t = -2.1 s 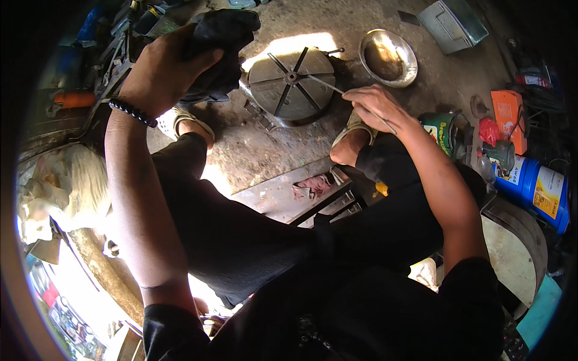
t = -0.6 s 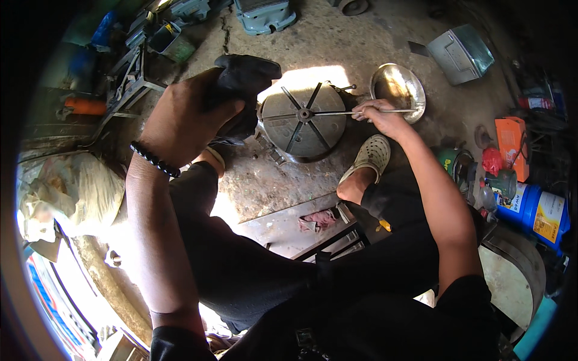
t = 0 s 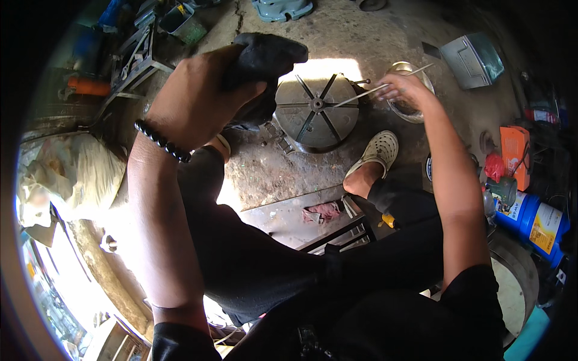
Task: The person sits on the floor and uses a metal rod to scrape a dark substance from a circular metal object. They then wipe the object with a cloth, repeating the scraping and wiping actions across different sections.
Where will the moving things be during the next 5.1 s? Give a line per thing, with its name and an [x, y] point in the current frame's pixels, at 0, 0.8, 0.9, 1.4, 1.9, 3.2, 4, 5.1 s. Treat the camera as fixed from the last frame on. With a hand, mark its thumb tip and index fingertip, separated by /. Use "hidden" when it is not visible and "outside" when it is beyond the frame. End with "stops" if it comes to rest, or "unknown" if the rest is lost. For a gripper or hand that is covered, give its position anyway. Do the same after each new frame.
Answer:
thin metal rod: [383, 87] [347, 156] [344, 160] [356, 172] [369, 165] [353, 171] hidden hidden
dark cloth rag: [260, 75] [246, 85] [245, 82] [247, 87] [246, 96] [259, 104] [251, 113] [282, 106]
left hand: [262, 86]/[249, 63] [245, 97]/[237, 67] [243, 94]/[235, 65] [244, 100]/[228, 81] [245, 104]/[229, 82] [260, 111]/[249, 82] [245, 112]/[238, 90] [285, 107]/[277, 89]
right hand: [386, 80]/[382, 85] [350, 161]/[344, 151] [346, 167]/[344, 159] [350, 173]/[354, 171] [363, 161]/[360, 158] [354, 169]/[348, 166] [491, 239]/[493, 226] [441, 243]/[444, 239]

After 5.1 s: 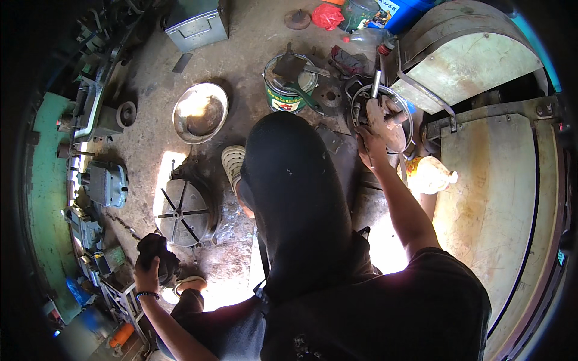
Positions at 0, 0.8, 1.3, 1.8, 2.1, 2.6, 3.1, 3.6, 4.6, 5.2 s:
dark cloth rag: [158, 255] [157, 266] [156, 215] [228, 224] [211, 168] [191, 178] [199, 180] [210, 241] [210, 221] [182, 175]
left hand: [157, 258]/[149, 253] [157, 270]/[149, 263] [144, 236]/[129, 211] [144, 275]/[136, 267] [152, 277]/[144, 269] [160, 279]/[153, 271] [165, 281]/[159, 270] [172, 270]/[166, 260] [175, 286]/[171, 282] [198, 284]/[194, 280]
right hand: [360, 135]/[357, 128] [320, 57]/[321, 48] [117, 211]/[127, 208] [215, 209]/[217, 217] [210, 158]/[208, 163] [187, 187]/[192, 182] [193, 179]/[195, 179] [210, 233]/[215, 235] [206, 215]/[210, 220] [181, 179]/[183, 185]

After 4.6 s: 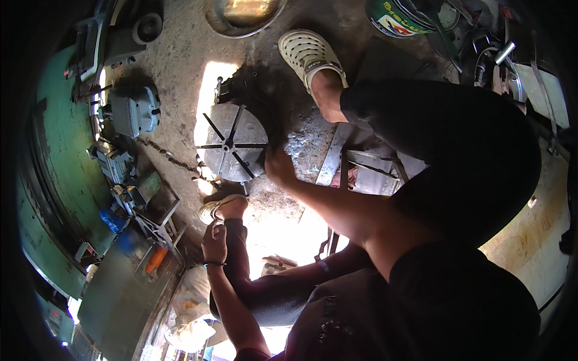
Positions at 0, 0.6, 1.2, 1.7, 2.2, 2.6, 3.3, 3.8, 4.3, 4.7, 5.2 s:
dark cloth rag: [271, 150] [234, 90] [273, 135] [256, 106] [236, 93] [233, 95] [264, 84] [243, 93] [257, 101] [242, 97] [250, 103]
left hand: [223, 227]/[218, 220] [250, 226]/[245, 220] [237, 167]/[220, 159] [254, 143]/[215, 142] stops
right hand: [267, 145]/[271, 147] [233, 96]/[235, 102] [267, 136]/[273, 133] [257, 107]/[254, 100] [237, 97]/[242, 105] [231, 94]/[239, 104] [256, 88]/[258, 96] [246, 99]/[258, 109] [258, 103]/[255, 105] [244, 96]/[242, 101] [246, 103]/[239, 96]

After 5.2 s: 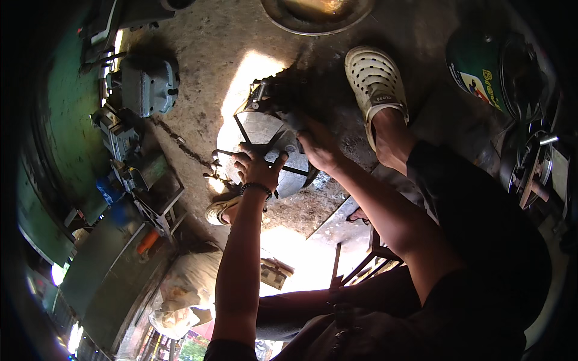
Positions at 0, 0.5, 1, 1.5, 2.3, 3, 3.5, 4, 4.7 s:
dark cloth rag: [294, 121] [270, 111] [297, 176] [292, 104] [287, 96] [300, 195] [295, 153] [286, 221] [346, 124]
left hand: [287, 159]/[241, 144] [287, 156]/[240, 143] [285, 151]/[238, 139] [280, 153]/[235, 139] [279, 153]/[233, 139] [255, 153]/[221, 146] [261, 234]/[245, 224] [276, 235]/[270, 227] [269, 263]/[255, 245]
right hand: [290, 122]/[282, 108] [273, 111]/[271, 108] [309, 160]/[304, 160] [300, 112]/[293, 116] [291, 107]/[287, 116] [315, 158]/[309, 166] [297, 149]/[300, 147] [272, 211]/[279, 211] [338, 110]/[348, 103]

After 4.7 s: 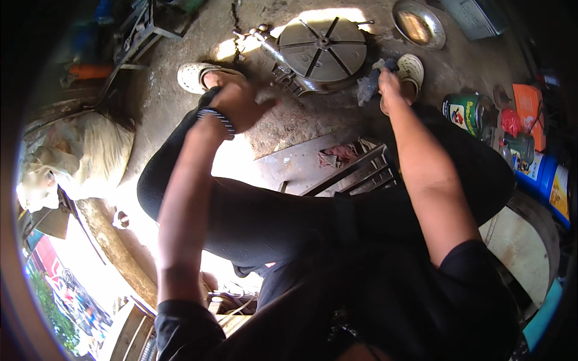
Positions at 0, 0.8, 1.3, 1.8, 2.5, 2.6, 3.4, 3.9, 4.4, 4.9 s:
dark cloth rag: [373, 81] [351, 92] [312, 112] [303, 99] [295, 106] [297, 107] hidden hidden hidden [318, 109]
left hand: [277, 101]/[268, 82] [195, 47]/[187, 25] [219, 42]/[209, 24] [231, 29]/[216, 12] [218, 34]/[199, 21] [215, 33]/[198, 20] [197, 40]/[189, 27] [211, 30]/[203, 30] [214, 22]/[208, 22] [205, 22]/[200, 21]
right hand: [384, 66]/[382, 73] [339, 95]/[348, 97] [318, 121]/[317, 110] [318, 107]/[306, 90] [311, 108]/[298, 92] [314, 110]/[303, 93] [297, 110]/[302, 105] [321, 104]/[312, 89] [305, 102]/[295, 92] [330, 118]/[330, 100]

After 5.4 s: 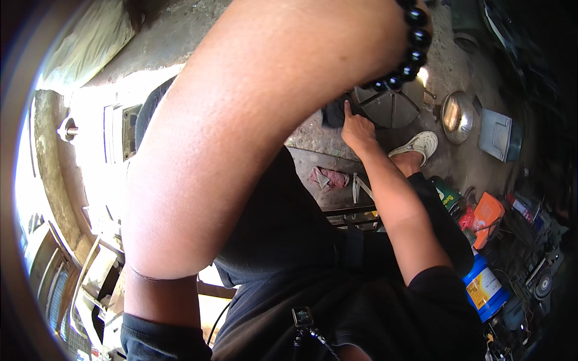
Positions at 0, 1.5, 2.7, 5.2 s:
dark cloth rag: [335, 113] [314, 42] [317, 35] [328, 55]
left hand: [436, 52]/[404, 15] [320, 43]/[315, 38] [316, 49]/[319, 31] [319, 67]/[319, 47]
right hand: [349, 126]/[351, 102] [344, 107]/[346, 88] [385, 127]/[387, 117] [373, 137]/[374, 126]

